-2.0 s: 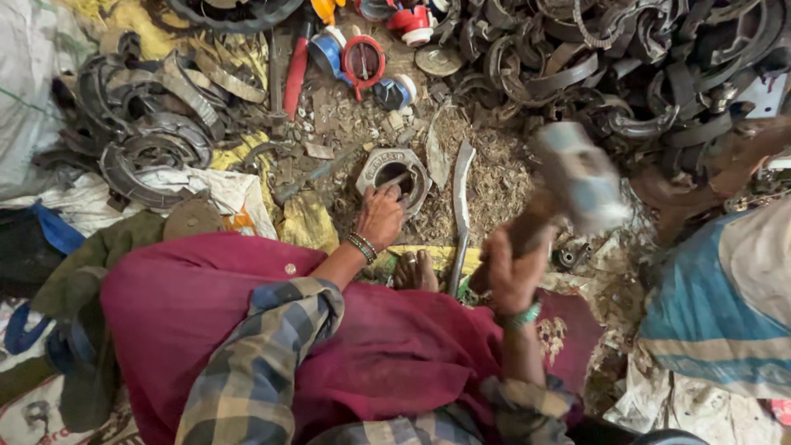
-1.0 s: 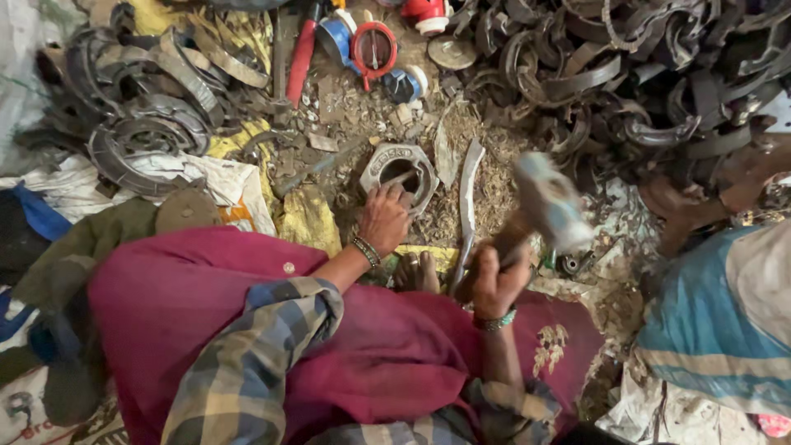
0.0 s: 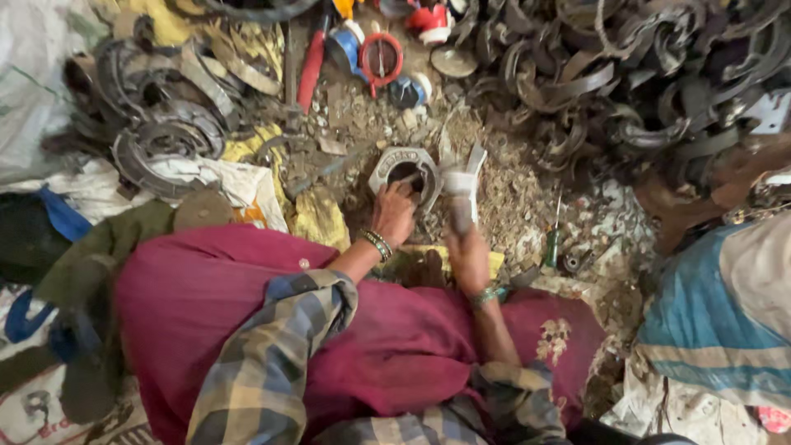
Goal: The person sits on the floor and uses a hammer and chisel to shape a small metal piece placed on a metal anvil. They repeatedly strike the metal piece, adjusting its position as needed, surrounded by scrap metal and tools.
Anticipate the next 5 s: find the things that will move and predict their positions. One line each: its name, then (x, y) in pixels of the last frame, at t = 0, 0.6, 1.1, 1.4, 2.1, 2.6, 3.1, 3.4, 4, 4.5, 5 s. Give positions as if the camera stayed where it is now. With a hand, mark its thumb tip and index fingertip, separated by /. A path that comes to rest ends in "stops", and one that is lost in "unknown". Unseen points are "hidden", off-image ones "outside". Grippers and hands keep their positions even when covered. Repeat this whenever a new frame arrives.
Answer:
short-handled sledge hammer: (459, 198) (469, 201) (649, 253) (480, 199) (479, 197) (482, 210) (627, 236) (471, 197) (451, 200) (604, 227) (549, 202)
right hand: (451, 227)/(465, 222) (461, 226)/(473, 218) (540, 230)/(545, 222) (465, 222)/(474, 226) (467, 228)/(470, 233) (461, 234)/(469, 228) (552, 251)/(550, 237) (465, 227)/(468, 229) (455, 231)/(464, 232) (545, 252)/(548, 234) (521, 228)/(515, 220)

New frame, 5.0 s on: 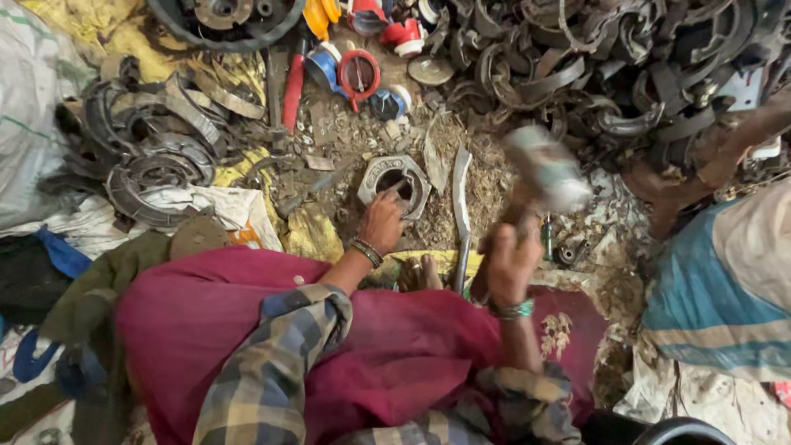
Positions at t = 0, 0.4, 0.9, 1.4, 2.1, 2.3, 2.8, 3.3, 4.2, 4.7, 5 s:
short-handled sledge hammer: (531, 194) (445, 209) (608, 232) (579, 210) (576, 194) (588, 217) (612, 219) (485, 191) (592, 202) (509, 196) (591, 225)
curved metal brake shoe: (398, 187) (398, 191) (403, 189) (402, 188) (403, 186) (405, 189) (404, 188) (405, 181) (408, 187) (409, 183) (415, 180)
left hand: (407, 223)/(405, 208) (406, 226)/(411, 211) (409, 215)/(409, 205) (405, 217)/(405, 207) (408, 216)/(412, 197) (404, 214)/(413, 200) (411, 215)/(411, 199) (401, 213)/(407, 195) (404, 214)/(414, 195) (402, 212)/(412, 199) (411, 204)/(410, 193)
right hand: (506, 222)/(501, 215) (452, 238)/(459, 236) (538, 247)/(534, 228) (537, 238)/(528, 226) (536, 227)/(529, 221) (528, 233)/(522, 222) (552, 247)/(538, 229) (474, 228)/(474, 235) (540, 234)/(536, 220) (492, 230)/(492, 237) (528, 240)/(522, 227)

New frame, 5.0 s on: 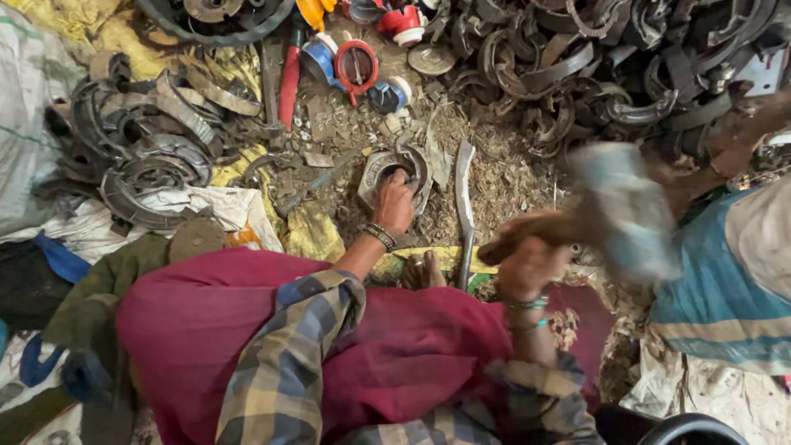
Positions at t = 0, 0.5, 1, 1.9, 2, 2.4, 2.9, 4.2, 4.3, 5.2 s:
short-handled sledge hammer: (593, 220) (609, 201) (501, 186) (540, 199) (508, 191) (426, 202) (391, 238) (507, 232) (507, 232) (505, 218)
curved metal brake shoe: (412, 171) (412, 166) (410, 165) (413, 172) (415, 171) (341, 222) (286, 269) (422, 201) (397, 191) (393, 181)
left hand: (407, 196)/(407, 184) (410, 196)/(414, 180) (405, 194)/(404, 191) (408, 198)/(415, 187) (414, 199)/(418, 186) (344, 243)/(342, 223) (291, 275)/(274, 270) (424, 226)/(421, 204) (415, 223)/(412, 202) (401, 212)/(400, 210)
right hand: (528, 236)/(521, 222) (551, 236)/(547, 216) (485, 227)/(487, 234) (502, 224)/(500, 223) (486, 219)/(487, 223) (424, 235)/(429, 246) (378, 254)/(394, 262) (479, 226)/(483, 220) (501, 221)/(506, 216) (505, 222)/(501, 221)

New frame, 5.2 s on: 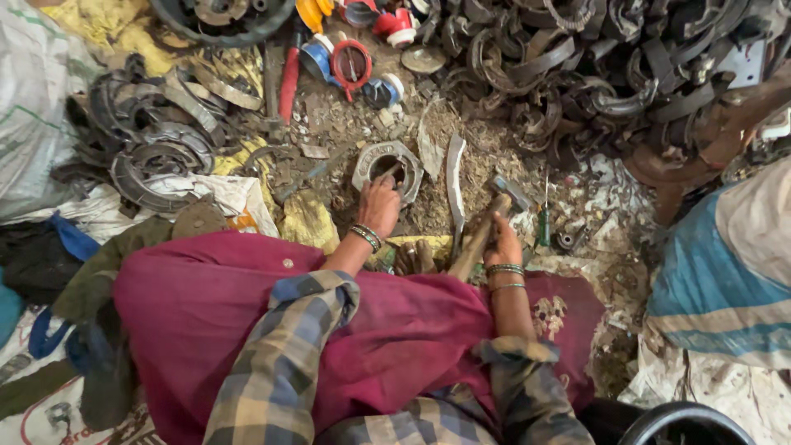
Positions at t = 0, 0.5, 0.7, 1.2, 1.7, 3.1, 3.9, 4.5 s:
short-handled sledge hammer: (497, 210) (500, 211) (500, 206) (492, 156) (595, 150) (504, 167) (519, 185) (570, 172)
left hand: (397, 202)/(397, 201) (403, 198)/(399, 182) (400, 202)/(400, 186) (404, 207)/(395, 197) (410, 204)/(403, 195) (410, 200)/(407, 185) (397, 194)/(402, 187) (394, 201)/(392, 201)
right hand: (497, 214)/(493, 215) (511, 199)/(496, 197) (500, 196)/(494, 200) (459, 195)/(483, 174) (518, 181)/(540, 161) (476, 186)/(484, 183) (489, 206)/(489, 205) (526, 200)/(524, 190)

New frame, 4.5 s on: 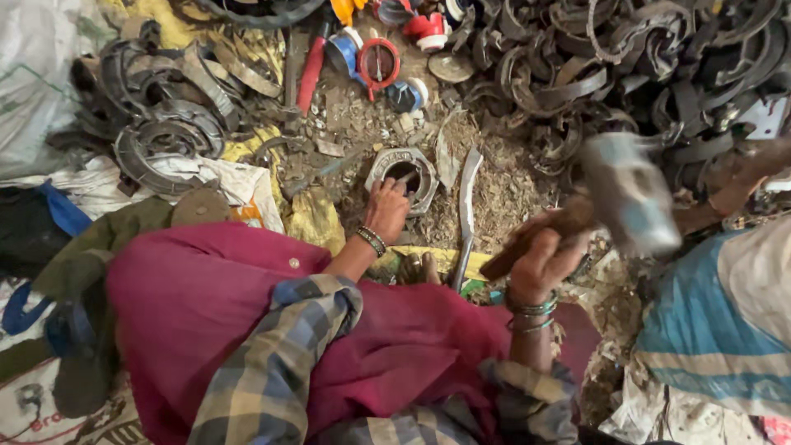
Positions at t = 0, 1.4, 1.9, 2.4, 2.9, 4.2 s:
short-handled sledge hammer: (599, 210) (606, 209) (530, 190) (469, 200) (511, 194) (536, 205)
left hand: (404, 208)/(401, 207) (411, 209)/(411, 207) (415, 201)/(417, 190) (411, 203)/(415, 194) (416, 207)/(418, 200) (415, 211)/(416, 206)
right hand: (548, 233)/(547, 221) (543, 229)/(541, 217) (506, 218)/(501, 218) (460, 227)/(471, 232) (481, 221)/(480, 220) (498, 221)/(501, 216)

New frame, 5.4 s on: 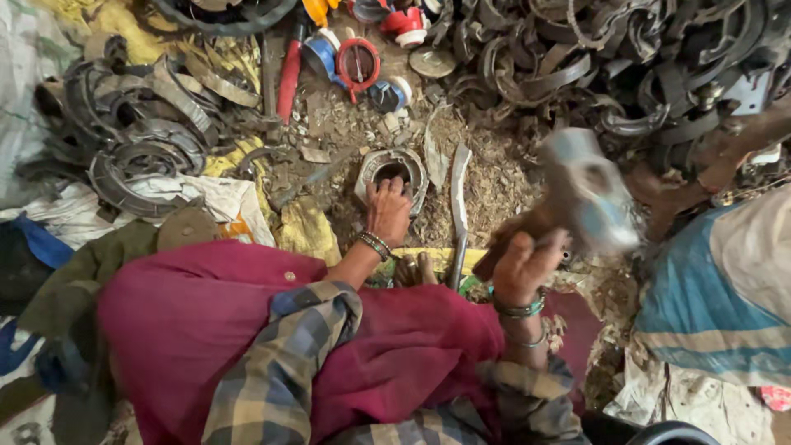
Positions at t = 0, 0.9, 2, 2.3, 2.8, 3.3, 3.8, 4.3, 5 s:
short-handled sledge hammer: (566, 208) (495, 215) (581, 213) (464, 213) (563, 204) (464, 203) (524, 222) (532, 235) (532, 235)
long curved metal blade: (459, 211) (459, 211) (459, 211) (459, 211) (459, 211) (459, 211) (459, 211) (459, 211) (548, 308)
left hand: (403, 209)/(406, 202) (404, 207)/(404, 203) (408, 203)/(410, 201) (408, 199)/(409, 192) (408, 203)/(409, 199) (412, 203)/(409, 190) (401, 187)/(394, 175) (388, 188)/(387, 180) (409, 232)/(407, 204)
right hand: (524, 235)/(520, 223) (467, 227)/(467, 233) (542, 240)/(540, 225) (452, 235)/(458, 234) (523, 230)/(521, 215) (460, 233)/(468, 237) (522, 220)/(510, 225) (501, 235)/(519, 225) (452, 252)/(472, 246)

